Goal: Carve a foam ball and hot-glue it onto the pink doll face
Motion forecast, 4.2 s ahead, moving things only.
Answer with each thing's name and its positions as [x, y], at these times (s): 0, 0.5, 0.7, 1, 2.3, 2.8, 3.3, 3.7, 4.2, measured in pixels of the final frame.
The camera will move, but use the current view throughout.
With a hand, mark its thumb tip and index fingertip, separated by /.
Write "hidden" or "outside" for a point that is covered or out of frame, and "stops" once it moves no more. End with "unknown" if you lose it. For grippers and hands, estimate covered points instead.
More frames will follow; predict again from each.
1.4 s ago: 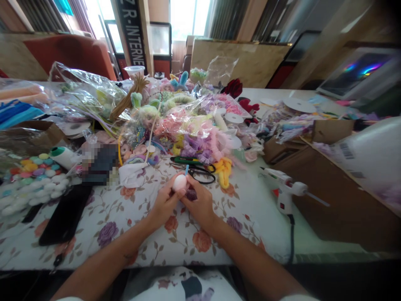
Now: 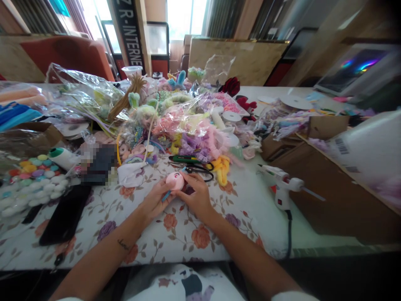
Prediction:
left hand: [175, 181]/[176, 177] [180, 186]/[177, 172] [180, 187]/[177, 172] [181, 189]/[178, 173] [181, 191]/[177, 176] [177, 188]/[177, 180] [173, 184]/[175, 174] [173, 184]/[178, 186] [175, 186]/[174, 177]
right hand: [172, 191]/[179, 171] [175, 191]/[179, 172] [175, 191]/[179, 173] [182, 186]/[181, 174] [180, 190]/[180, 184] [179, 192]/[183, 188] [183, 189]/[182, 180] [182, 196]/[174, 191] [187, 182]/[183, 175]

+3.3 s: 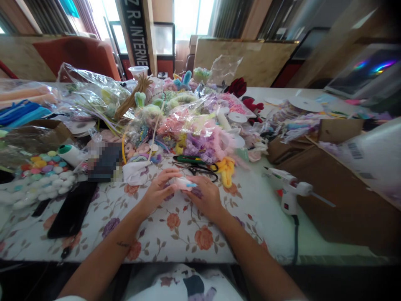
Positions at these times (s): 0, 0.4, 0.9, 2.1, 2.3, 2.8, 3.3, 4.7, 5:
pink doll face with white foam backing and blue strip: [182, 183] [178, 187] [175, 183] [177, 185] [161, 175] [154, 174] stops
white hot glue gun: [289, 187] [289, 187] [289, 187] [289, 187] [289, 187] [293, 187] [216, 190] [183, 198] [183, 197]
left hand: [177, 184]/[180, 174] [177, 184]/[182, 186] [179, 186]/[178, 177] [182, 188]/[181, 179] [167, 175]/[164, 169] [160, 171]/[155, 166] [156, 169]/[150, 166] stops
right hand: [187, 189]/[186, 181] [186, 196]/[178, 191] [191, 182]/[187, 175] [185, 185]/[183, 180] [222, 185]/[218, 181] [282, 196]/[285, 196] [214, 204]/[213, 207] [180, 208]/[183, 220] [180, 209]/[183, 221]

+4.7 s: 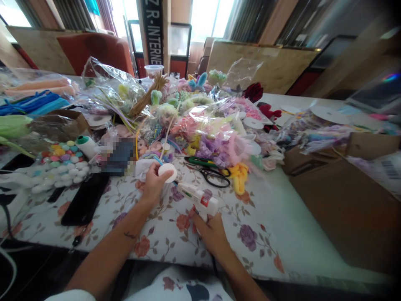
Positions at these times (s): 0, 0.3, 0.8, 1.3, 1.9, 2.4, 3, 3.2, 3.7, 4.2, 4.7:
pink doll face with white foam backing and blue strip: [167, 173] [166, 172] [164, 170] [160, 169] [158, 168] [155, 165] [171, 195] stops
white hot glue gun: [200, 201] [201, 200] [201, 201] [202, 201] [202, 201] [202, 201] [217, 204] [216, 204] [214, 205] [215, 203] [218, 201]
left hand: [173, 170]/[164, 169] [171, 169]/[162, 168] [168, 167]/[160, 166] [165, 165]/[156, 164] [163, 164]/[154, 163] [161, 163]/[155, 160] [176, 198]/[176, 193] [175, 199]/[176, 194] stops
right hand: [192, 210]/[193, 223] [191, 211]/[194, 224] [192, 211]/[196, 228] [193, 210]/[196, 229] [193, 211]/[196, 226] [193, 212]/[193, 217] [206, 213]/[207, 220] [205, 214]/[207, 221] [205, 215]/[208, 224] [206, 212]/[209, 222] [207, 211]/[210, 224]

